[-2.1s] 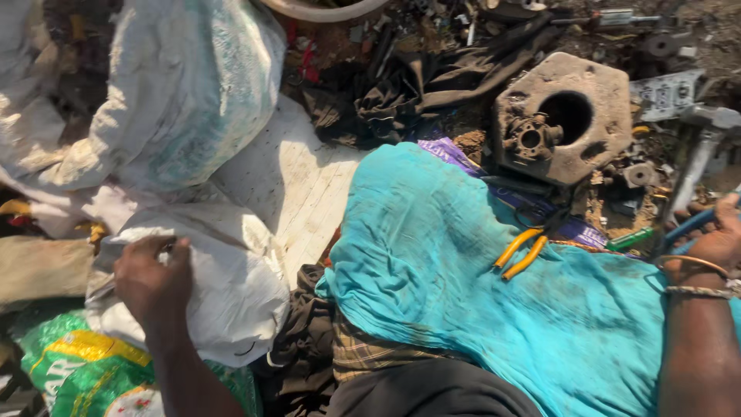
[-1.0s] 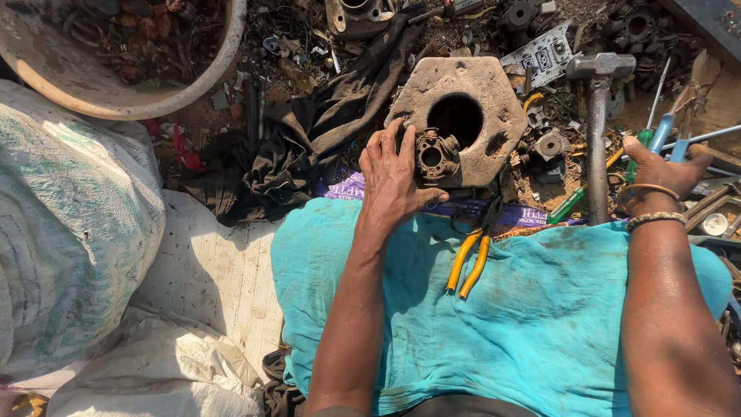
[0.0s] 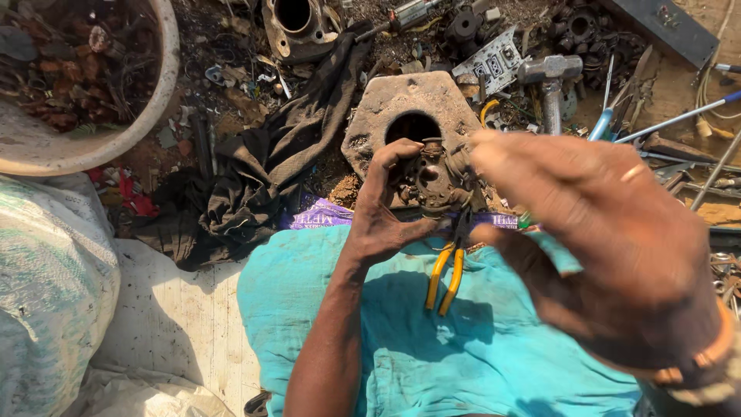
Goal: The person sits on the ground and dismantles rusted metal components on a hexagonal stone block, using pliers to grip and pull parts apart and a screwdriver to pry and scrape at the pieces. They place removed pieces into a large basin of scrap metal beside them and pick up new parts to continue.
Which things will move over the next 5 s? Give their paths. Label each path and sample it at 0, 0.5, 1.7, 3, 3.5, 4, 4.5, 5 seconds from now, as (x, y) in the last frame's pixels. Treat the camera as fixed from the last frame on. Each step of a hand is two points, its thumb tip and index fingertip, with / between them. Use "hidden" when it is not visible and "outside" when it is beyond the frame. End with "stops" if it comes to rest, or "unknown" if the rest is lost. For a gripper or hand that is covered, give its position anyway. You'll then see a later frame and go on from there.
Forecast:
rusty spoked stator core: (435, 177) (459, 192) (429, 179) (427, 164) (426, 164) stops
blue-handled metal snips: (611, 120) (611, 120) (611, 120) (472, 258) (513, 234) (508, 160) (496, 146) (496, 137)
left hand: (445, 225)/(418, 149) (455, 218)/(448, 176) (429, 185)/(422, 172) (432, 181)/(412, 149) (421, 174)/(408, 144) (435, 198)/(407, 125) (436, 194)/(410, 130) (434, 195)/(412, 131)
right hand: (494, 245)/(498, 172) (475, 212)/(469, 189) (563, 133)/(587, 110) (478, 308)/(456, 256) (527, 279)/(529, 229) (559, 225)/(546, 146) (567, 173)/(543, 120) (578, 132)/(543, 101)

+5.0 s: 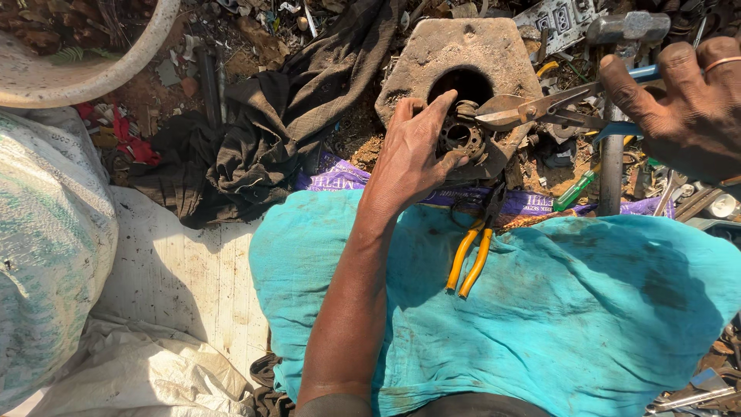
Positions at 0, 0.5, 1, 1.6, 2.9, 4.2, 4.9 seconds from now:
rusty spoked stator core: (461, 133) (460, 135) (458, 133) (458, 134) (466, 143) (476, 155) (496, 164)
blue-handled metal snips: (562, 107) (559, 134) (562, 127) (558, 124) (561, 134) (529, 98) (555, 123)
left hand: (466, 166)/(454, 90) (464, 168)/(456, 94) (461, 169)/(454, 92) (464, 167)/(457, 92) (467, 119)/(463, 108) (469, 112)/(463, 111) (422, 83)/(422, 75)
right hand: (642, 109)/(611, 67) (613, 169)/(586, 117) (600, 170)/(603, 93) (623, 160)/(600, 93) (601, 199)/(593, 104) (494, 165)/(509, 126) (514, 168)/(514, 162)

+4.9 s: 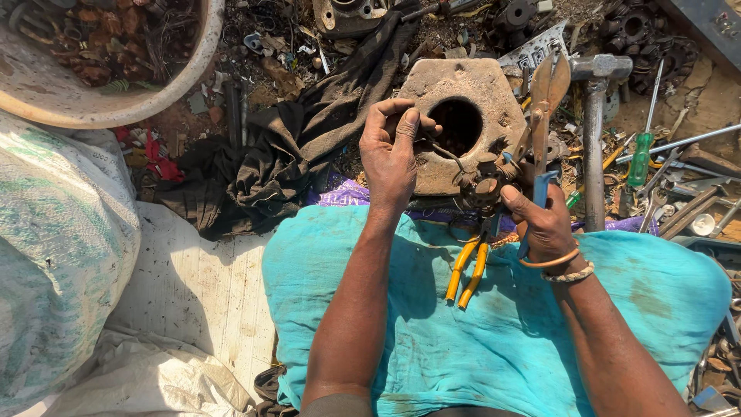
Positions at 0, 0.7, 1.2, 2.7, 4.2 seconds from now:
rusty spoked stator core: (489, 185) (511, 165) (499, 172) (436, 151) (437, 160)
blue-handled metal snips: (540, 148) (549, 154) (546, 142) (555, 139) (530, 191)
strand of winding wire: (441, 151) (468, 145) (435, 119) (402, 132) hidden
left hand: (419, 112)/(419, 105) (468, 165)/(457, 152) (470, 152)/(472, 144) (405, 135)/(401, 130) (456, 186)/(427, 126)
right hand: (504, 188)/(505, 184) (536, 169)/(509, 163) (531, 174)/(512, 166) (542, 185)/(575, 138) (540, 240)/(560, 180)

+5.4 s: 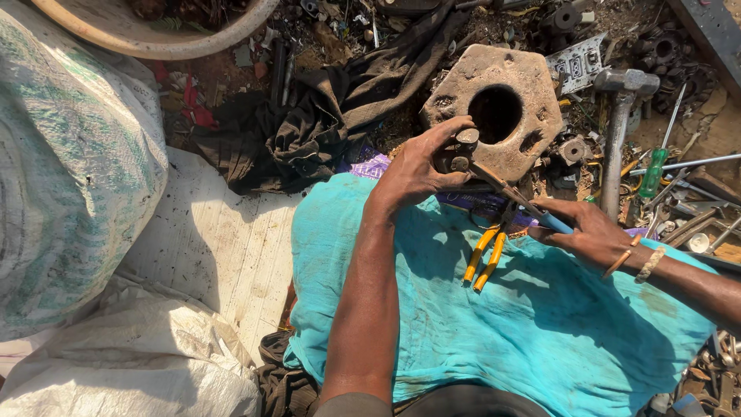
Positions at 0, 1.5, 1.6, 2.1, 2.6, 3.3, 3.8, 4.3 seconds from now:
rusty spoked stator core: (459, 154) (490, 181) (501, 177) (502, 165) (493, 153) (495, 148) (487, 139) (487, 139)
blue-handled metal snips: (523, 203) (563, 142) (580, 143) (567, 134) (562, 184) (547, 173) (603, 146) (657, 130)
strand of winding wire: hidden hidden hidden hidden hidden (458, 138) (326, 180) hidden
left hand: (470, 184)/(472, 121) (470, 154)/(470, 143) (463, 151)/(464, 141) (472, 156)/(478, 142) (469, 153)/(478, 122) (480, 142)/(463, 137) (331, 192)/(320, 187) outside
right hand: (535, 235)/(530, 204) (519, 180)/(506, 146) (533, 175)/(515, 141) (521, 171)/(536, 143) (582, 232)/(594, 170) (567, 209)/(572, 159) (574, 184)/(610, 146) (604, 153)/(618, 142)

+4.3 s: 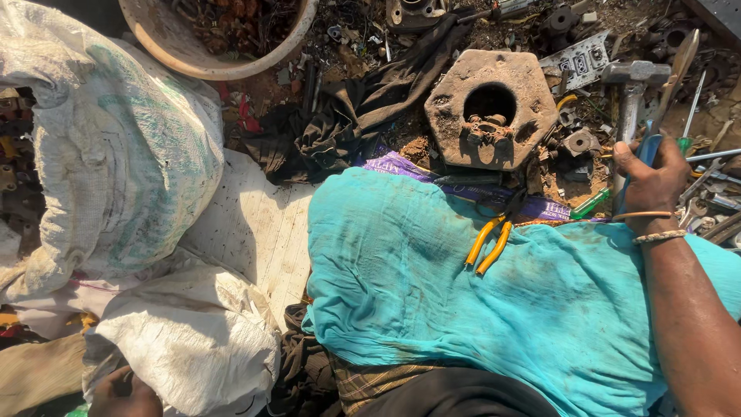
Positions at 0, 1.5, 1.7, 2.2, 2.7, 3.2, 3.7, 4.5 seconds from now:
rusty spoked stator core: (486, 132) (484, 136) (497, 124) (471, 121) (481, 121) (485, 125) (535, 168) (547, 174)
blue-handled metal snips: (660, 116) (731, 123) outside (735, 191) stops
screwdriver with yellow shaft and green handle: (597, 200) (597, 200) (597, 200) (597, 200) (630, 180) (627, 177) (574, 160) (616, 178)
left hand: (128, 363)/(114, 366) (500, 167)/(487, 132) (495, 154)/(484, 131) (436, 134)/(454, 121) (445, 131)/(464, 119) (451, 135)/(467, 124) (519, 196)/(525, 158) (526, 207)/(545, 148)
right hand: (618, 145)/(635, 135) (673, 144)/outside (713, 139)/(724, 164) outside (593, 178)/(604, 187) (603, 190)/(635, 182) (589, 172)/(559, 166) (588, 182)/(568, 179)

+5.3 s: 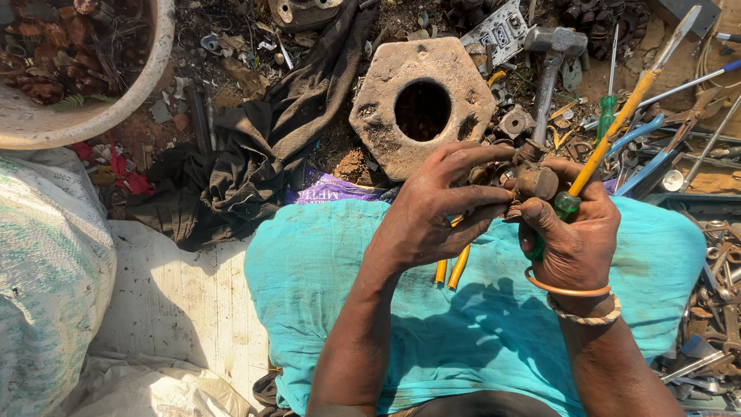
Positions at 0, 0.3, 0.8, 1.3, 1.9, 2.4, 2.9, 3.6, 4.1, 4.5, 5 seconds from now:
rusty spoked stator core: (521, 185) (522, 187) (514, 181) (500, 180) (485, 179) (485, 180) (473, 160) (446, 150) (447, 152) (446, 148) (453, 154)
screwdriver with yellow shaft and green handle: (604, 145) (601, 143) (587, 136) (578, 135) (573, 142) (593, 148) (562, 143) (542, 236) (535, 226) (542, 225) (542, 229)
left hand: (499, 220)/(509, 197) (502, 214)/(503, 190) (495, 186)/(487, 155) (469, 162)/(476, 147) (452, 145)/(481, 149) (452, 153)/(478, 143) (447, 138)/(459, 134) (417, 128)/(429, 122) (422, 131)/(429, 123) (422, 132)/(428, 125) (428, 134)/(439, 127)
right hand: (534, 202)/(546, 167) (532, 197)/(541, 168) (550, 191)/(544, 160) (512, 203)/(535, 164) (519, 194)/(525, 165) (518, 202)/(538, 186) (511, 189)/(525, 175) (566, 279)/(570, 241) (567, 274)/(565, 233) (578, 271)/(560, 234) (556, 260)/(570, 232)

